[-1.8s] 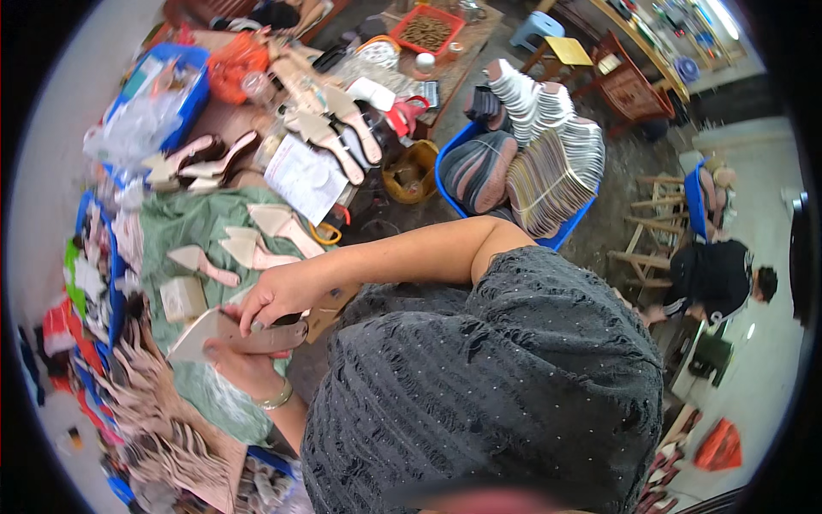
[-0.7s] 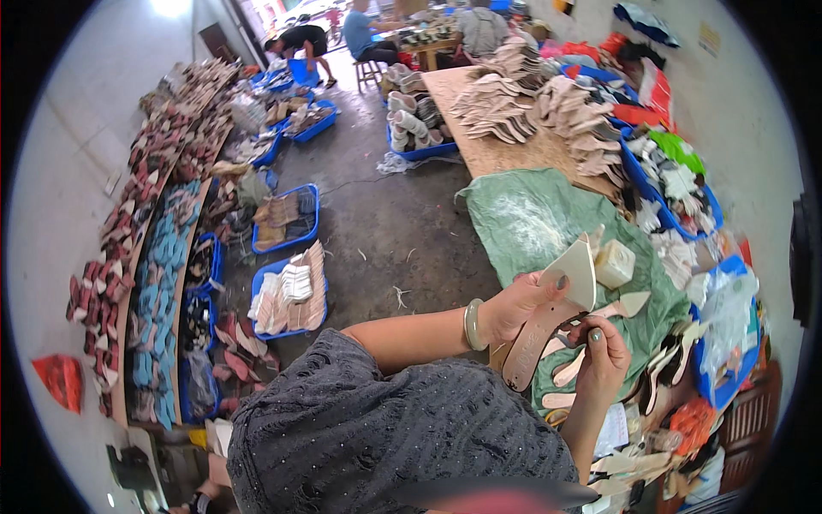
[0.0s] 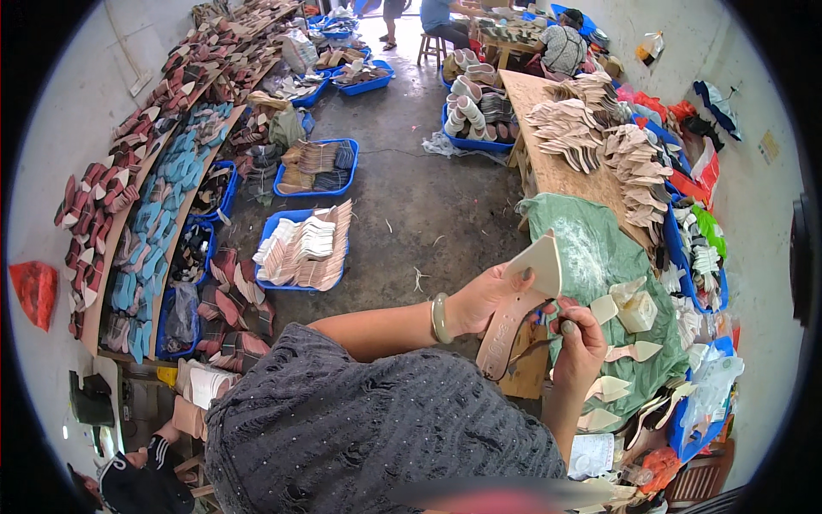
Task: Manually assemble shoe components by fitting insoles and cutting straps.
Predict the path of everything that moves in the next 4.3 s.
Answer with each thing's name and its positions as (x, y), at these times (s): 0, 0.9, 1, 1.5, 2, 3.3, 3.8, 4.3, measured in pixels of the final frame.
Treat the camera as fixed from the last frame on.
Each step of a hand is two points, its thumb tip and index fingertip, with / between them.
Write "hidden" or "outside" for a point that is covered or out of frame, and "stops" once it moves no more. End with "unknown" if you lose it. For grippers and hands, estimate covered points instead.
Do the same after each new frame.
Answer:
pink insole with cream pointed toe: (521, 299) (429, 233) (434, 230) (436, 217) (404, 201) (472, 92) (478, 67) (459, 43)
brown edging strip: (545, 312) (464, 226) (466, 232) (468, 238) (426, 212) (483, 94) (486, 62) (476, 49)
left hand: (527, 270)/(550, 275) (423, 193)/(442, 190) (428, 192)/(447, 188) (429, 181)/(448, 179) (395, 178)/(410, 175) (478, 82)/(477, 83) (473, 54)/(479, 57) (449, 30)/(472, 38)
right hand: (564, 324)/(567, 315) (476, 210)/(476, 200) (478, 210)/(477, 201) (481, 205)/(480, 196) (438, 186)/(438, 180) (488, 86)/(487, 79) (485, 60)/(480, 53) (481, 48)/(481, 45)

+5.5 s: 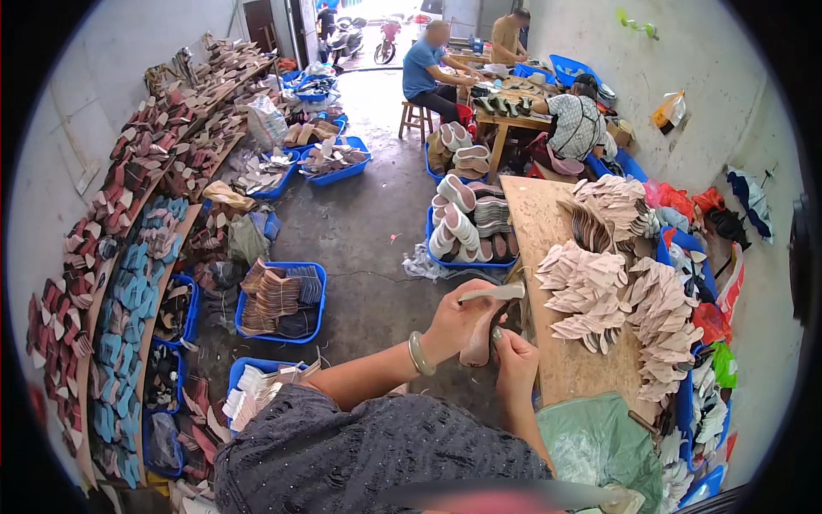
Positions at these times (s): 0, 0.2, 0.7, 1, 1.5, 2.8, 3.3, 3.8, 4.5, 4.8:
pink insole with cream pointed toe: (485, 319) (504, 362) (531, 413) (534, 419) (533, 383) (545, 417) (536, 402) (515, 376) (514, 372) (509, 352)
brown edging strip: (497, 328) (515, 371) (540, 408) (543, 415) (534, 399) (541, 429) (519, 447) (547, 417) (530, 422) (520, 402)
left hand: (491, 299)/(500, 291) (515, 343)/(522, 337) (551, 398)/(555, 381) (553, 404)/(556, 388) (545, 379)/(546, 372) (562, 399)/(566, 396) (540, 429)/(551, 419) (536, 386)/(550, 367) (533, 382)/(550, 354) (524, 363)/(526, 354)
right hand: (497, 333)/(491, 336) (516, 371)/(511, 369) (539, 412)/(534, 411) (543, 414)/(537, 409) (524, 409)/(526, 407) (554, 417)/(546, 415) (563, 394)/(560, 391) (556, 422)/(563, 403) (530, 427)/(528, 414) (522, 418)/(526, 408)

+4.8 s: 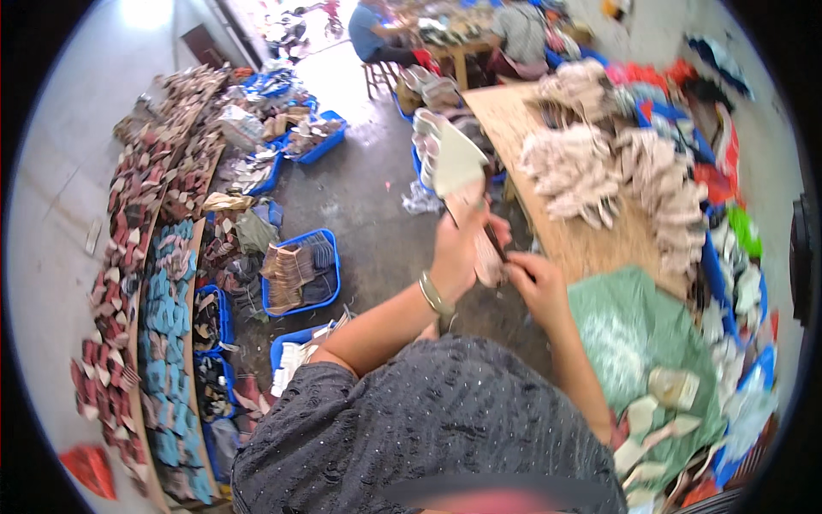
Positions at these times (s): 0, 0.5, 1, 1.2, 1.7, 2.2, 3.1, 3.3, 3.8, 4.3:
pink insole with cream pointed toe: (465, 199) (475, 216) (487, 235) (466, 234) (464, 191) (449, 174) (403, 177) (399, 173) (418, 185) (385, 162)
brown edging strip: (498, 251) (527, 262) (536, 212) (524, 193) (471, 127) (448, 114) (398, 116) (387, 107) (420, 112) (367, 122)
left hand: (481, 204)/(487, 201) (509, 279)/(501, 264) (504, 249)/(506, 241) (512, 216)/(513, 215) (463, 133)/(483, 137) (451, 121)/(469, 124) (404, 128)/(409, 116) (391, 118)/(396, 109) (421, 130)/(425, 118) (391, 136)/(408, 141)
right hand: (509, 270)/(510, 260) (521, 265)/(522, 257) (558, 195)/(553, 168) (544, 189)/(547, 168) (498, 156)/(495, 147) (467, 150)/(470, 139) (431, 170)/(432, 161) (445, 170)/(440, 156) (459, 181)/(454, 173) (433, 154)/(428, 159)

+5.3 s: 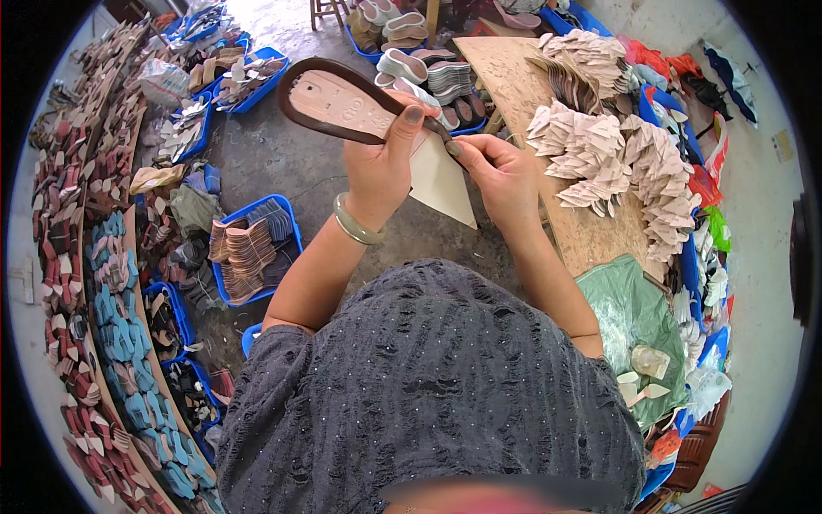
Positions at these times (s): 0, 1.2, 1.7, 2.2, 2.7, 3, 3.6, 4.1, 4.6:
pink insole with cream pointed toe: (385, 128) (336, 87) (320, 38) (270, 31) (227, 30) (212, 34) (210, 20) (241, 0) outside
brown edging strip: (353, 77) (328, 64) (323, 31) (272, 32) (228, 26) (212, 32) (210, 20) outside outside
left hand: (417, 112)/(420, 109) (344, 79)/(343, 73) (325, 33)/(324, 27) (270, 22)/(268, 16) (224, 26)/(224, 20) (211, 28)/(211, 25) (216, 14)/(213, 15) (232, 0)/outside outside
right hand: (459, 145)/(452, 142) (352, 90)/(353, 99) (335, 46)/(333, 51) (280, 32)/(279, 35) (232, 27)/(233, 30) (218, 30)/(219, 34) (217, 17)/(220, 20) (246, 2)/(245, 3) (287, 2)/(289, 5)

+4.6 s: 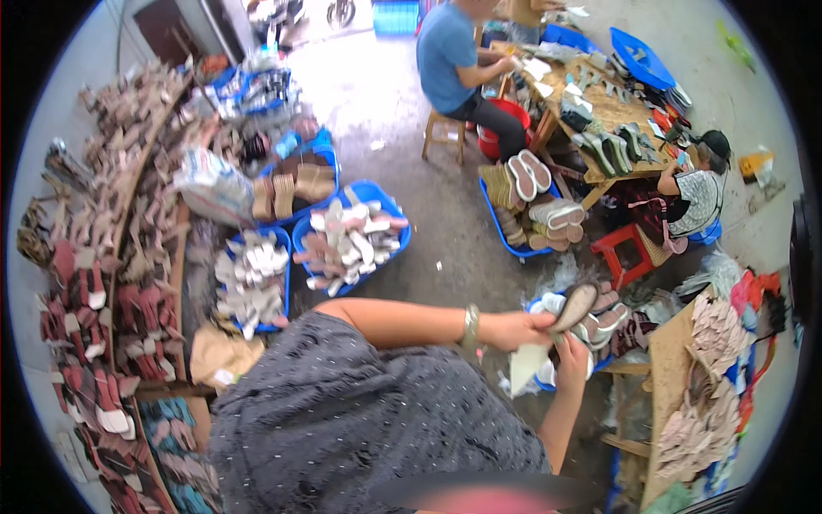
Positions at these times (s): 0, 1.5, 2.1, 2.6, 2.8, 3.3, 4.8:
pink insole with cream pointed toe: (555, 330) (671, 462) outside outside outside outside outside
brown edging strip: (584, 289) (680, 464) outside outside outside outside outside
left hand: (550, 343)/(565, 332) (663, 470)/(664, 475) outside outside outside outside outside
right hand: (557, 338)/(552, 332) outside/(640, 512) outside outside outside outside outside

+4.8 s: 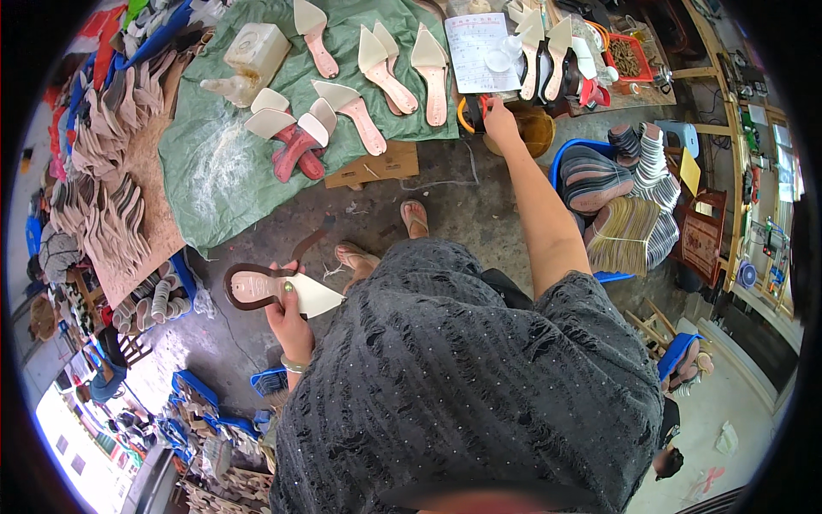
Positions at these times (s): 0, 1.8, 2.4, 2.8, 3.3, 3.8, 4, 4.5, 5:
pink insole with cream pointed toe: (283, 289) (270, 302) (265, 298) (274, 302) (280, 303) (217, 313) (221, 331) (295, 374) (314, 370)
brown edging strip: (254, 267) (245, 281) (241, 275) (249, 281) (248, 285) (172, 301) (181, 319) (310, 365) (330, 360)
scissors with red and yellow handles: (473, 111) (436, 118) (472, 75) outside outside (371, 181) (349, 274) (315, 344) (333, 341)
black strap: (475, 113) (440, 105) (458, 79) (440, 17) (421, 59) stops
left hand: (289, 287)/(274, 265) (275, 301)/(262, 279) (269, 297)/(258, 275) (277, 302)/(265, 279) (285, 304)/(268, 282) (233, 308)/(212, 282) (232, 322)/(217, 295) (258, 343)/(232, 350) (296, 334)/(263, 332)
right hand: (487, 110)/(490, 103) (422, 114)/(427, 115) (470, 98)/(474, 85) outside outside (402, 208)/(360, 154) (392, 289)/(325, 227) (348, 361)/(316, 306) (353, 353)/(334, 304)

